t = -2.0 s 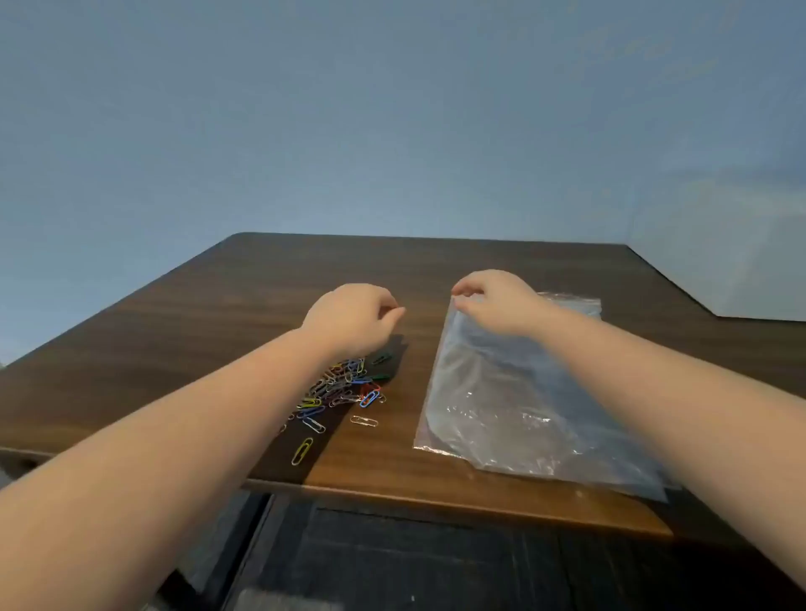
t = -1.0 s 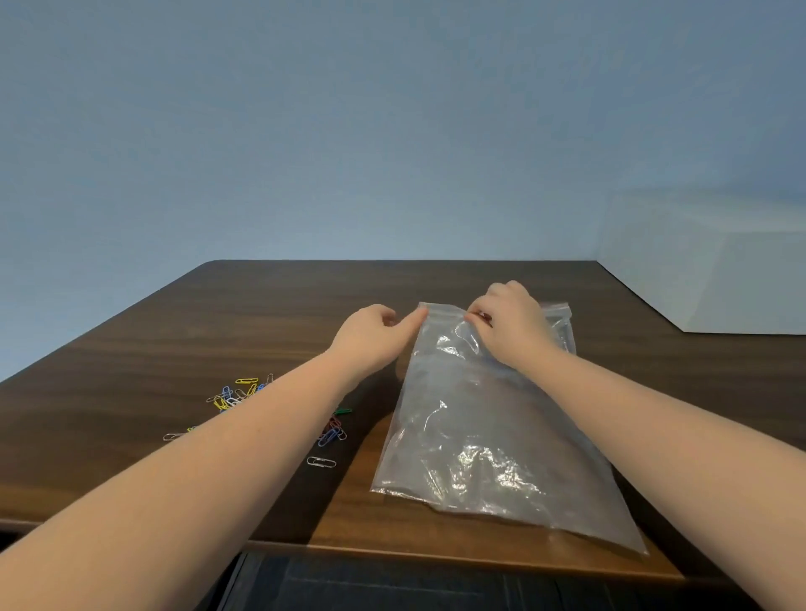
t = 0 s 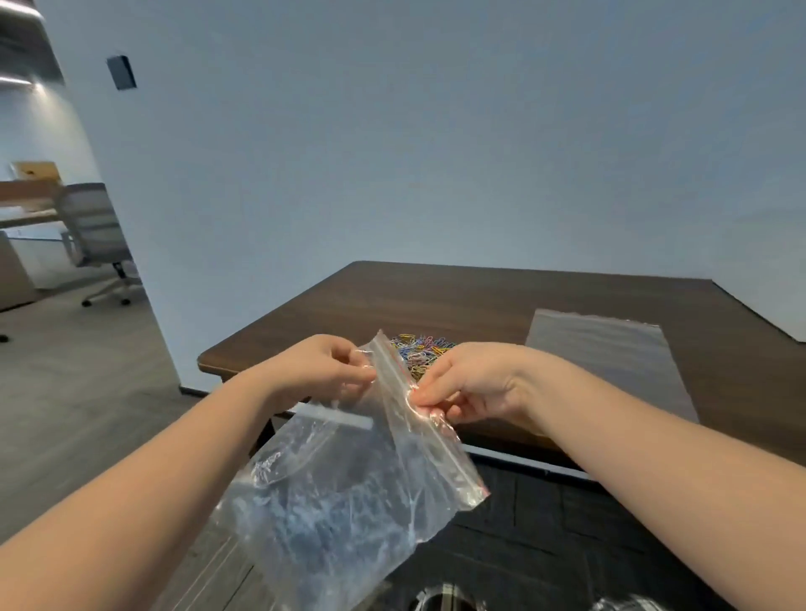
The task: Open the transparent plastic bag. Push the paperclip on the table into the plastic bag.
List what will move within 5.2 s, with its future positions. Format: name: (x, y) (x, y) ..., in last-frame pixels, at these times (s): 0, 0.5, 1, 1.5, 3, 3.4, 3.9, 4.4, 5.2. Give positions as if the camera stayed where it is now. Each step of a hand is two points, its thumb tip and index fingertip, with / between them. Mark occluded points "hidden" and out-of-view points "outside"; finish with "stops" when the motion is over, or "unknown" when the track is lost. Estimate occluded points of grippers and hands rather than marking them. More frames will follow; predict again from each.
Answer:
clear zip plastic bag: (350, 479) (362, 482) (352, 483) (356, 507) (389, 501) (369, 506) (375, 508) (379, 501) (382, 491)
pile of colorful paperclips: (418, 353) (418, 353) (418, 353) (418, 353) (418, 353) (409, 356) (401, 363) (396, 366) (390, 370)
left hand: (382, 380)/(366, 379) (372, 397)/(366, 426) (311, 460)/(300, 475) (300, 469)/(323, 474) (353, 452)/(356, 433) (348, 461)/(347, 454) (359, 454)/(355, 428) (368, 447)/(364, 415) (372, 443)/(368, 410)
right hand: (414, 410)/(417, 409) (348, 445)/(366, 439) (383, 455)/(398, 456) (429, 477)/(403, 486) (425, 369)/(422, 378) (400, 360)/(410, 352) (414, 321)/(400, 351) (423, 312)/(400, 342) (420, 323)/(386, 358)

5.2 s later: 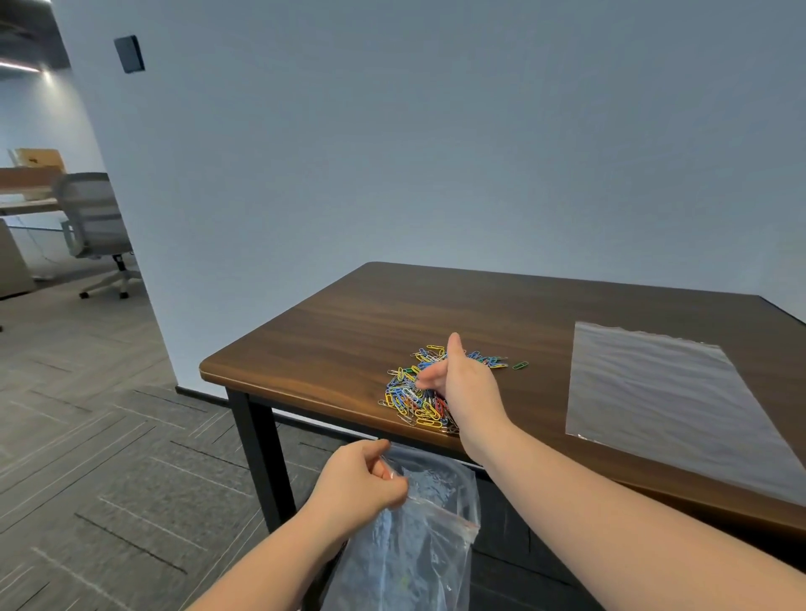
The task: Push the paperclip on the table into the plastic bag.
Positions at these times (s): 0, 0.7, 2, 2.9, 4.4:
clear zip plastic bag: (411, 535) (401, 539) (387, 516) (382, 512) (395, 511)
pile of colorful paperclips: (422, 391) (421, 381) (412, 392) (412, 391) (447, 364)
left hand: (400, 477)/(393, 434) (392, 470)/(384, 415) (369, 464)/(379, 427) (374, 455)/(372, 414) (379, 470)/(386, 435)
right hand: (458, 337)/(417, 376) (443, 355)/(399, 398) (399, 331)/(377, 375) (387, 339)/(371, 385) (397, 346)/(373, 401)

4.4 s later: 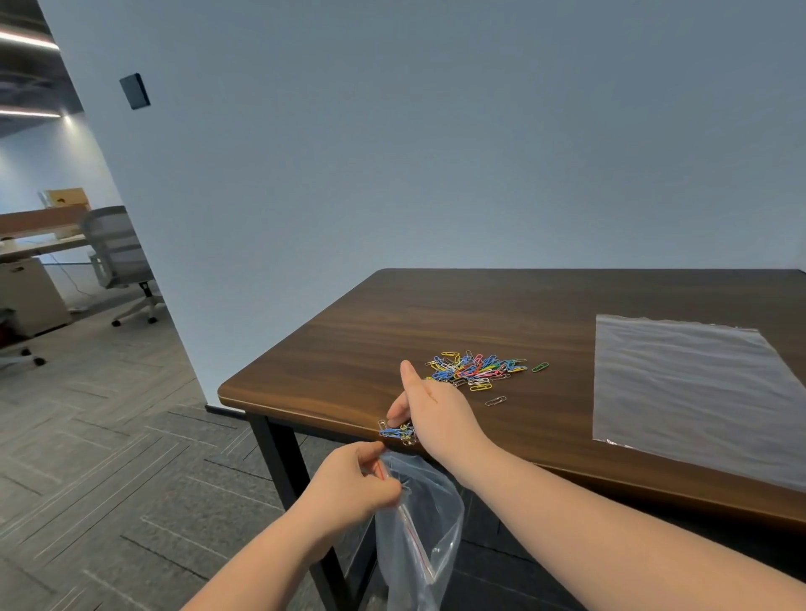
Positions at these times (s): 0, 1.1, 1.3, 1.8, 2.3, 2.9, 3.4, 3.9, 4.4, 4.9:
clear zip plastic bag: (418, 532) (415, 542) (416, 540) (411, 552) (405, 541) (422, 541) (422, 533) (432, 512) stops
pile of colorful paperclips: (460, 375) (473, 374) (473, 374) (473, 374) (473, 374) (473, 374) (473, 374) (459, 370) (454, 364) (439, 372)
left hand: (399, 490)/(404, 452) (398, 485)/(394, 437) (398, 486)/(385, 431) (391, 486)/(392, 440) (359, 499)/(374, 458) (380, 511)/(380, 471) (376, 505)/(373, 509) (383, 491)/(384, 472) (389, 489)/(399, 480) (388, 479)/(401, 465)
right hand: (407, 359)/(388, 418) (425, 372)/(388, 432) (436, 361)/(401, 419) (418, 461)/(424, 491) (483, 512)/(481, 509) (497, 518)/(481, 510) (488, 361)/(482, 361) (483, 312)/(480, 354) (385, 420)/(406, 344) (406, 391)/(430, 330)

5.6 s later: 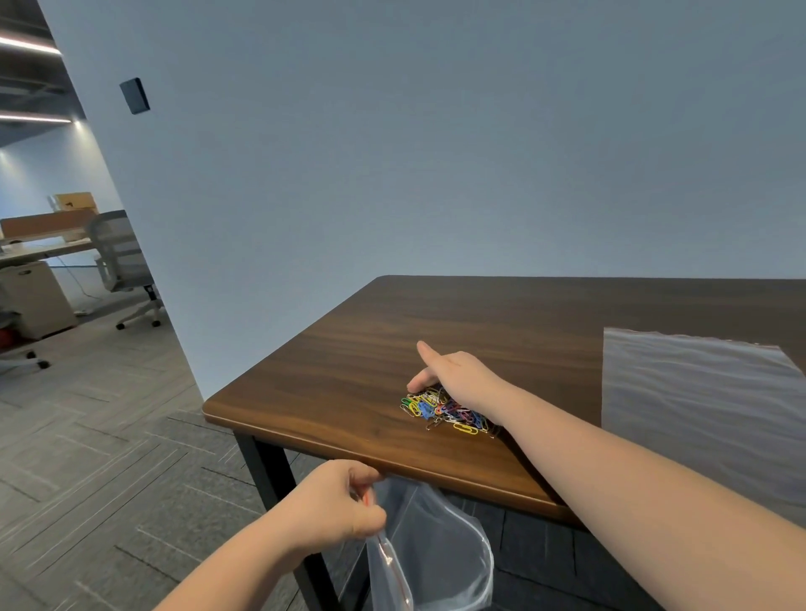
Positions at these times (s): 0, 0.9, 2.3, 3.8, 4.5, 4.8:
clear zip plastic bag: (428, 552) (436, 566) (431, 570) (421, 569) (413, 578) (419, 569)
pile of colorful paperclips: (446, 412) (430, 450) (398, 459) (392, 472) outside outside
left hand: (376, 516)/(373, 512) (383, 519)/(385, 516) (383, 520)/(387, 519) (373, 515)/(389, 493) (377, 517)/(389, 504) (375, 520)/(381, 478)
right hand: (421, 343)/(406, 391) (433, 358)/(408, 409) (425, 382)/(410, 421) (388, 375)/(369, 438) (395, 419)/(365, 486) (449, 368)/(406, 424)

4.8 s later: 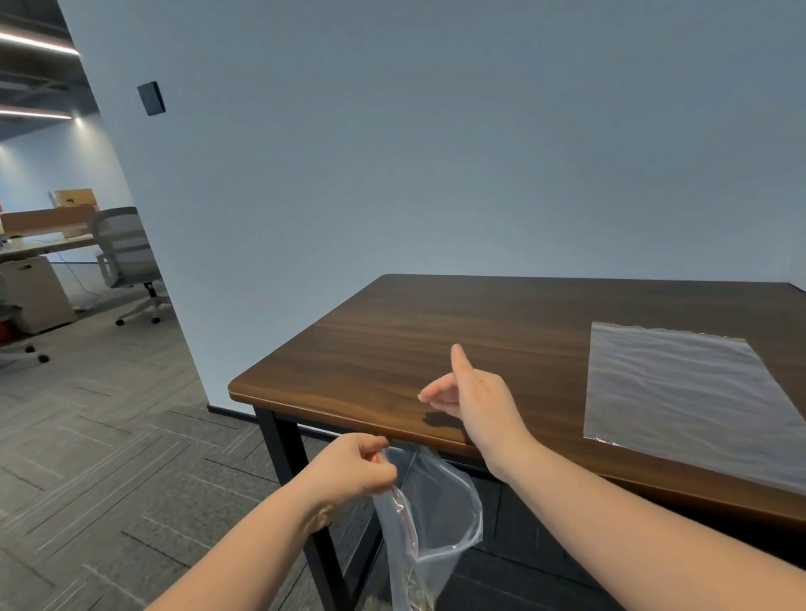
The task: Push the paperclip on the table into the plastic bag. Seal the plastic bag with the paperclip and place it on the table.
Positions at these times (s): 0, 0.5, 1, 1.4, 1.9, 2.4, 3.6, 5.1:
clear zip plastic bag: (426, 523) (411, 537) (386, 561) (375, 544) (398, 455) (451, 358) (476, 271) (474, 266)
pile of colorful paperclips: (417, 592) outside outside outside (442, 579) (458, 459) (471, 311) (469, 304)
left hand: (388, 480)/(392, 449) (380, 479)/(386, 444) (374, 461)/(388, 465) (375, 435)/(380, 423) (337, 372)/(357, 346) (392, 274)/(369, 249) (424, 212)/(426, 214) (416, 210)/(420, 215)
right hand: (454, 348)/(417, 396) (437, 386)/(431, 414) (415, 530)/(427, 500) (402, 537)/(408, 506) (435, 345)/(436, 350) (498, 219)/(499, 216) (427, 212)/(433, 217) (422, 209)/(433, 224)

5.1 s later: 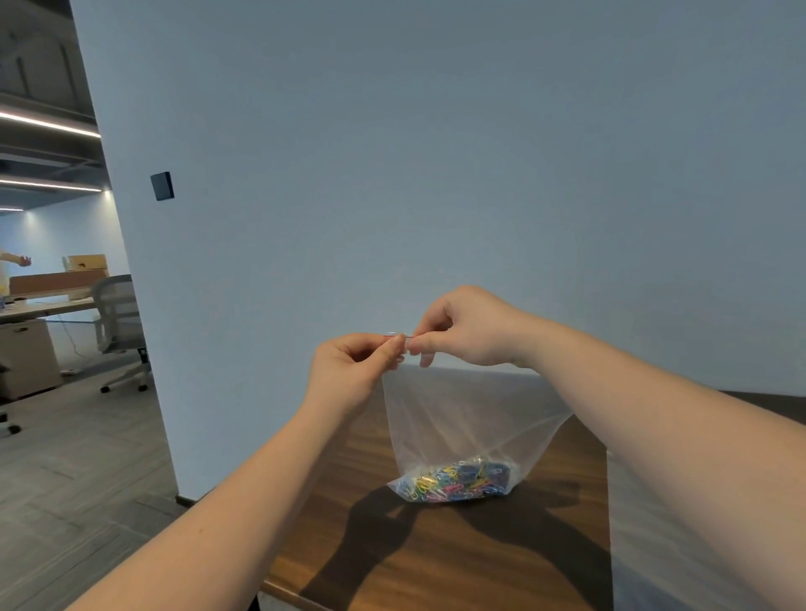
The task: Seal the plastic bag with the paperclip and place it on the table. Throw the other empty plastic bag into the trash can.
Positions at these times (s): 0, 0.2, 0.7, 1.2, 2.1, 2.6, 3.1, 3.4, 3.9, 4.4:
clear zip plastic bag: (463, 422) (463, 420) (468, 423) (468, 433) (459, 462) (473, 477) (495, 439) (501, 438) (515, 392) (515, 392)
pile of colorful paperclips: (456, 481) (456, 480) (462, 487) (466, 492) (470, 486) (470, 494) (498, 457) (495, 457) (519, 420) hidden
clear zip plastic bag: (674, 561) (674, 561) (674, 561) (674, 561) (674, 561) (674, 561) (674, 561) (674, 561) (674, 561) outside
left hand: (399, 337)/(404, 342) (397, 331)/(402, 340) (383, 342)/(387, 350) (376, 355)/(381, 371) (399, 430)/(390, 441) (413, 482)/(407, 477) (449, 406)/(447, 410) (457, 411)/(446, 400) (501, 346)/(497, 353) (638, 406)/(637, 418)
right hand: (405, 339)/(417, 359) (405, 336)/(415, 358) (455, 351)/(456, 365) (523, 371)/(549, 399) (498, 407)/(497, 401) (515, 467)/(516, 466) (526, 414)/(536, 419) (532, 404)/(543, 414) (619, 394)/(624, 401) (798, 528)/(793, 523)

